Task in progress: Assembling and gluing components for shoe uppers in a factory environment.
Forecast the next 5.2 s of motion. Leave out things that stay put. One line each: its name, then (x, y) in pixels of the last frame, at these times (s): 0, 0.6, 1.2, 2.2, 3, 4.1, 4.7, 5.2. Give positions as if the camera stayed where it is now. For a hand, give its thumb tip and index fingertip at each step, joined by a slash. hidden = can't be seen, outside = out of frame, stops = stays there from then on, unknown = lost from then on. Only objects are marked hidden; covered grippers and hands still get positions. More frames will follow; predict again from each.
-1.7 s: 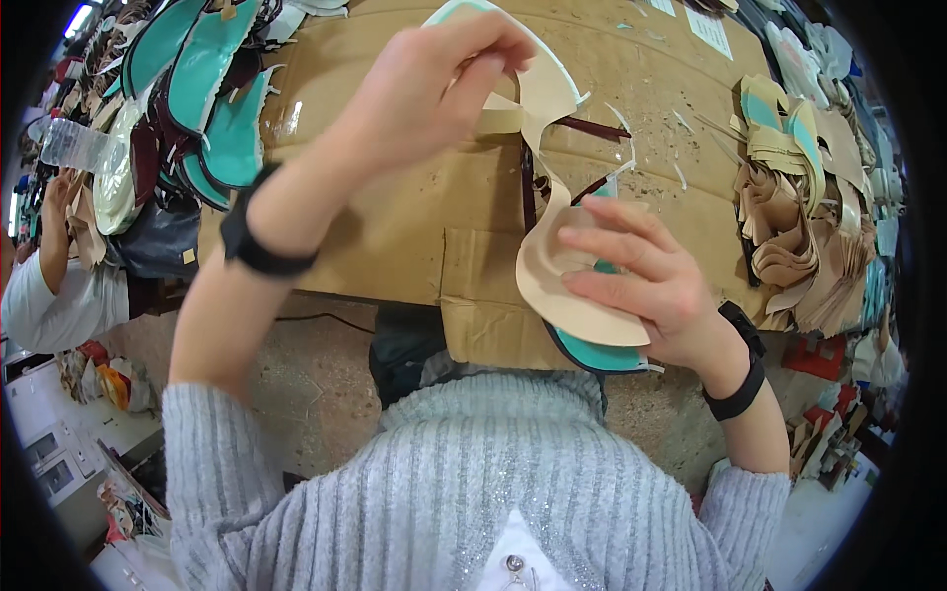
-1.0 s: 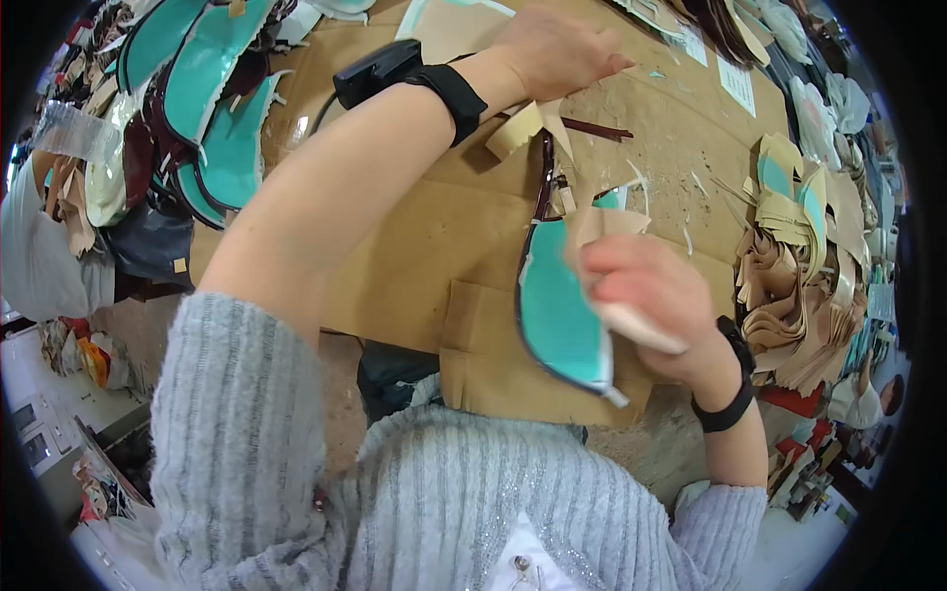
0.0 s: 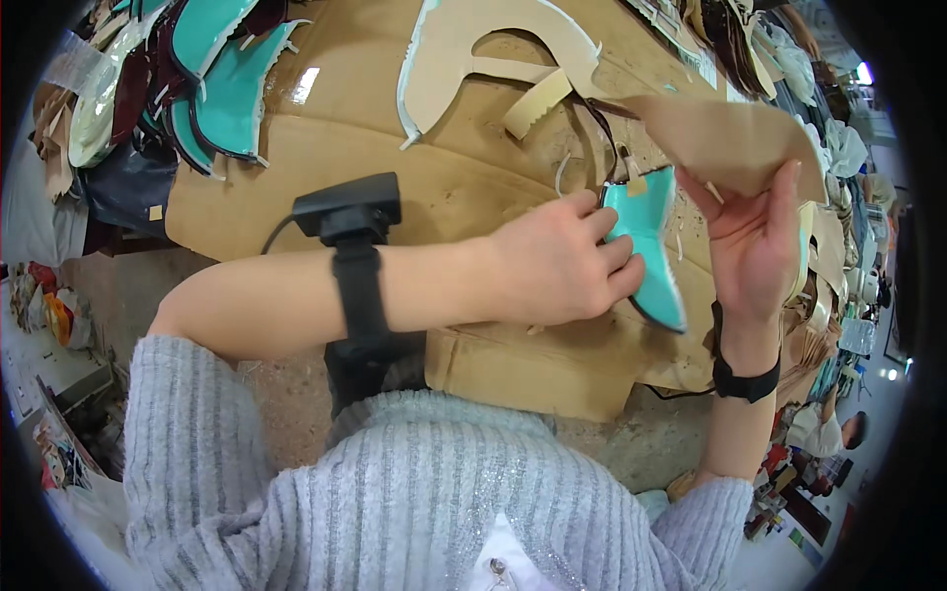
burgundy shoe upper with beige lining: (629, 185) (617, 170) (601, 173) (596, 187) (589, 198) (589, 194) (585, 191) (578, 180)
left hand: (589, 280)/(618, 256) (557, 90)/(578, 82) (535, 123)/(568, 118) (530, 183)/(583, 154) (526, 210)/(589, 182) (527, 251)/(585, 195) (546, 243)/(573, 160) (536, 291)/(594, 237)
right hand: (790, 168)/(738, 122) (754, 243)/(711, 204) (655, 287)/(644, 264) (638, 280)/(625, 251) (643, 275)/(626, 249) (643, 286)/(621, 250) (639, 285)/(617, 248) (639, 294)/(620, 261)

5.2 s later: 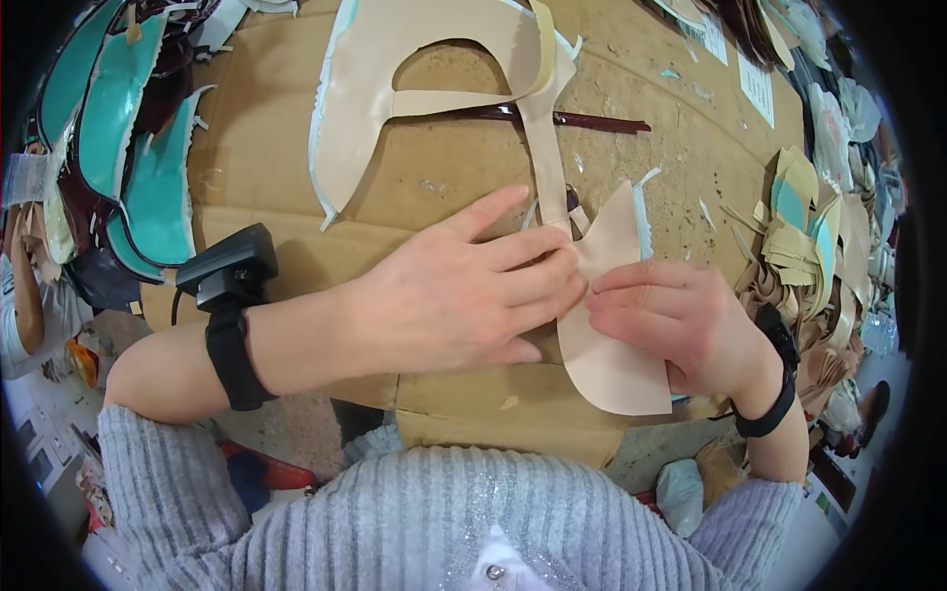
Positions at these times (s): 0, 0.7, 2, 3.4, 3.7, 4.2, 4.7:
burgundy shoe upper with beige lining: (556, 214) (563, 227) (566, 222) (566, 225) (563, 235) (542, 225) (539, 229)
left hand: (514, 350)/(578, 286) (518, 337)/(587, 297) (541, 330)/(588, 302) (598, 268)/(596, 240) (552, 268)/(527, 217) (497, 372)/(563, 323) (510, 390)/(548, 387)
right hand: (632, 348)/(607, 318) (645, 333)/(628, 313) (617, 277)/(634, 302) (621, 285)/(592, 294) (616, 236)/(581, 268) (568, 258)/(556, 268) (552, 259)/(589, 284)

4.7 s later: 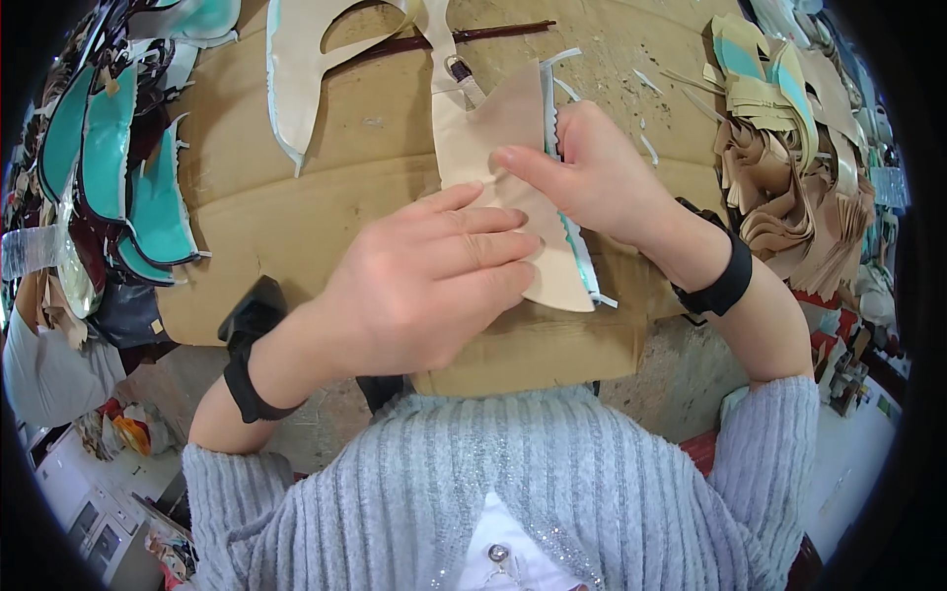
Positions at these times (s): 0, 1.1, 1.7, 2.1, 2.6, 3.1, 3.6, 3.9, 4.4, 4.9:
burgundy shoe upper with beige lining: (473, 133) (469, 129) (479, 130) (491, 127) (525, 157) (528, 127) (534, 101) (540, 96) (543, 127) (609, 163)
left hand: (493, 292)/(525, 273) (497, 273)/(532, 244) (532, 290)/(513, 196) (481, 181)/(463, 179) (508, 221)/(506, 220) (520, 196)/(498, 202) (539, 253)/(525, 258) (507, 190)/(496, 198) (498, 170)/(484, 214) (559, 197)/(579, 159)
right hand: (502, 162)/(551, 180) (500, 157)/(544, 185) (516, 150)/(505, 170) (518, 177)/(504, 159) (536, 210)/(522, 189) (539, 169)/(529, 149) (556, 96)/(544, 106) (557, 142)/(558, 102) (555, 177)/(550, 139) (632, 136)/(582, 146)

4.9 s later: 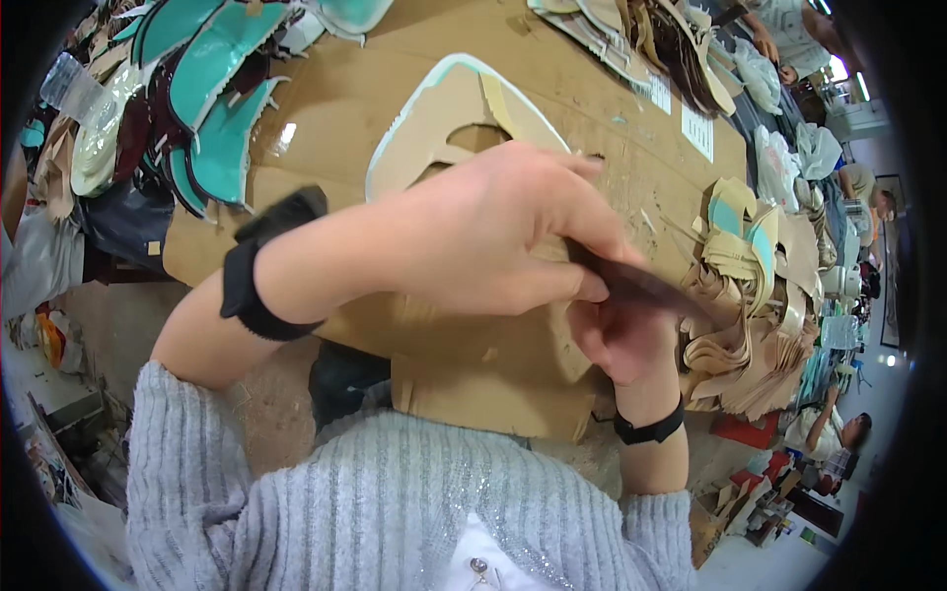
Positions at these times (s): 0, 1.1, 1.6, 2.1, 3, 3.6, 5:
burgundy shoe upper with beige lining: (607, 266) (660, 257) (677, 245) (657, 206) (681, 378) (614, 328) (565, 229)
left hand: (576, 275)/(596, 256) (636, 176)/(633, 191) (632, 230)/(620, 237) (593, 208)/(564, 223) (519, 310)/(563, 247) (535, 214)/(535, 173) (460, 136)/(453, 103)
right hand: (624, 254)/(587, 252) (708, 221)/(684, 193) (726, 217)/(710, 195) (745, 247)/(742, 216) (782, 416)/(765, 420) (659, 405)/(656, 394) (611, 276)/(623, 268)

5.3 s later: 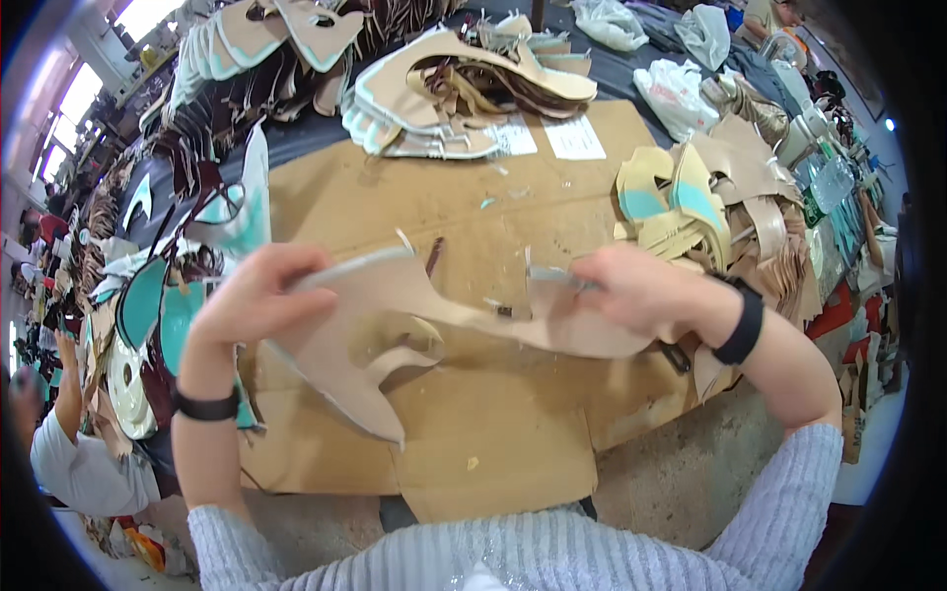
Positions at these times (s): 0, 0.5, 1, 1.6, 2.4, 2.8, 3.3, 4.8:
burgundy shoe upper with beige lining: (481, 318) (462, 57) (446, 49) stops
teal and white unlined shoe upper: (222, 233) (222, 233) (222, 233) (210, 239) (253, 59) (378, 118) (492, 157) (489, 284)
teal and white unlined shoe upper: hidden hidden (209, 324) (209, 324) (250, 238) (269, 274) (271, 289) (216, 266)
left hand: (325, 296)/(323, 283) (418, 96)/(403, 51) (455, 171)/(446, 117) (172, 252)/(160, 261) (177, 219)/(176, 232) (384, 255)/(384, 211) (405, 334)/(410, 307) (169, 261)/(167, 236)
right hand: (588, 298)/(587, 283) (527, 54)/(539, 46) (542, 108)/(545, 59) (271, 186)/(293, 175) outside outside outside (470, 244)/(481, 223)

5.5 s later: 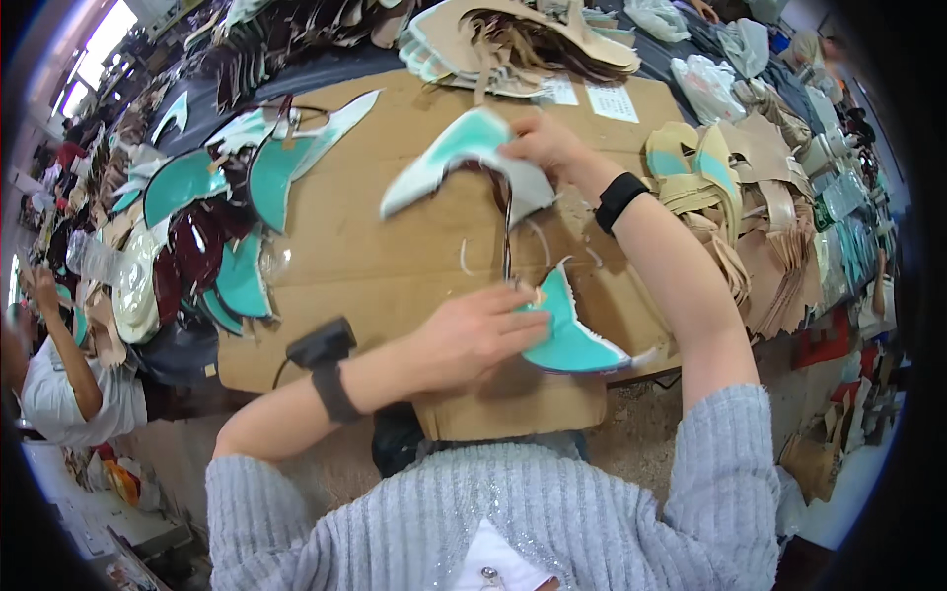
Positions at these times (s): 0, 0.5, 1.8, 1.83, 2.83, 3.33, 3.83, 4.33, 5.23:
teal and white unlined shoe upper: (515, 214) (492, 244) stops
stack of beige-lined shoe uppers: (518, 44) (518, 44) (525, 44) (524, 44) (512, 34) (510, 20) (514, 29) (504, 34) (499, 30)
left hand: (496, 349)/(548, 329) (370, 289)/(398, 277) outside/(523, 24) outside/(527, 22) (469, 61)/(448, 21) (554, 54)/(559, 4) (550, 59)/(573, 31) (560, 67)/(575, 26) (550, 59)/(554, 8)
right hand: (498, 152)/(500, 145) (810, 177)/(832, 131) (592, 61)/(613, 51) (593, 60)/(614, 48) (566, 68)/(614, 54) (588, 44)/(598, 30) (622, 23)/(635, 24) (581, 4)/(591, 10) (567, 22)/(569, 12)

